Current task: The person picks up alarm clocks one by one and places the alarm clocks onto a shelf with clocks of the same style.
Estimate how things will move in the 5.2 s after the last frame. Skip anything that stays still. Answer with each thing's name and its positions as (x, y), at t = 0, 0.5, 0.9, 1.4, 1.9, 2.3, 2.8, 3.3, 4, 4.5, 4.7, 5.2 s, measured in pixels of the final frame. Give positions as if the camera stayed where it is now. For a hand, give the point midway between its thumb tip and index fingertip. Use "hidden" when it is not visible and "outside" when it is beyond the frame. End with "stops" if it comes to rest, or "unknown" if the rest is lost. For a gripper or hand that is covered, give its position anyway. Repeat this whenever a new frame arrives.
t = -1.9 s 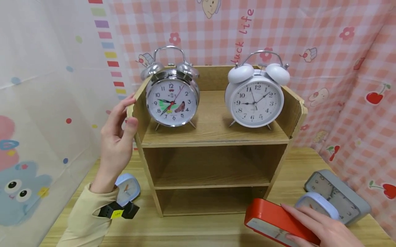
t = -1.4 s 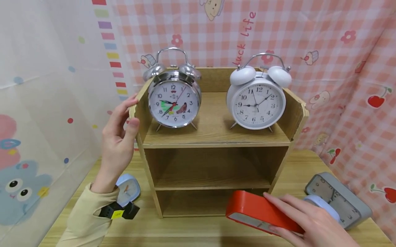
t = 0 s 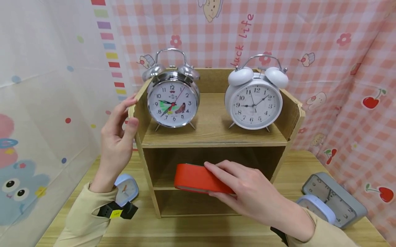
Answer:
red rectangular alarm clock: (207, 180) (190, 171) (184, 169) (181, 169) (179, 168) (179, 167) stops
right hand: (206, 178) (191, 170) (184, 167) (179, 166) (178, 165) (178, 164) (180, 161) (181, 156) (182, 156) (181, 156) (180, 156) (178, 166)

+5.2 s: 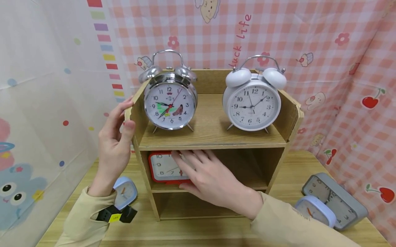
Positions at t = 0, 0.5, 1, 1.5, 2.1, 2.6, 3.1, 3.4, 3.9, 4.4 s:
right hand: (176, 168) (186, 188) (201, 192) (229, 187) (280, 168) (311, 159) (319, 163) (320, 166) (323, 174) (323, 180)

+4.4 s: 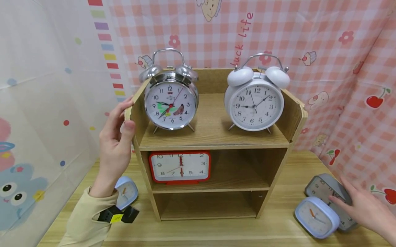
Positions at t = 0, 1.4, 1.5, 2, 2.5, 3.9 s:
gray rectangular alarm clock: (337, 201) (334, 195) (334, 193) (341, 183) (340, 180) (320, 203)
right hand: (326, 181) (332, 183) (334, 181) (339, 168) (340, 168) (319, 192)

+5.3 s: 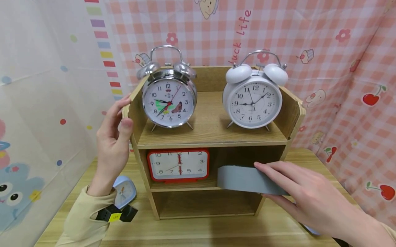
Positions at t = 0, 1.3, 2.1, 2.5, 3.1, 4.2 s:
gray rectangular alarm clock: (257, 180) (245, 169) (244, 167) stops
right hand: (256, 178) (240, 165) (239, 163) (239, 163) (239, 163) (240, 159)

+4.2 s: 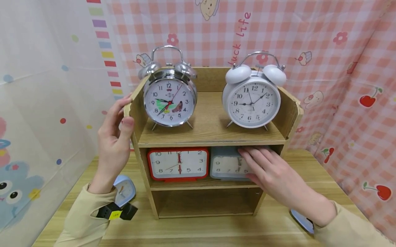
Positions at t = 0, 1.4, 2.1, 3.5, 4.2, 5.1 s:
right hand: (239, 158) (239, 157) (241, 179) (297, 188) (303, 198) (310, 204)

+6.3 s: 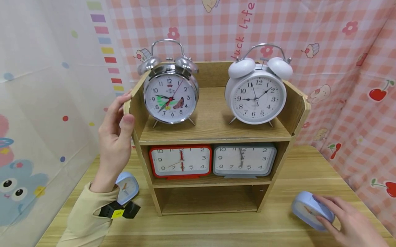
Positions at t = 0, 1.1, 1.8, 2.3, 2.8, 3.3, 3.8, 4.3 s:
small light blue alarm clock: (313, 211) (268, 215) (228, 218) (208, 213) (193, 207) (183, 207) (180, 204) (180, 201)
right hand: (304, 202) (266, 214) (228, 217) (209, 211) (193, 205) (183, 205) (181, 202) (180, 199)

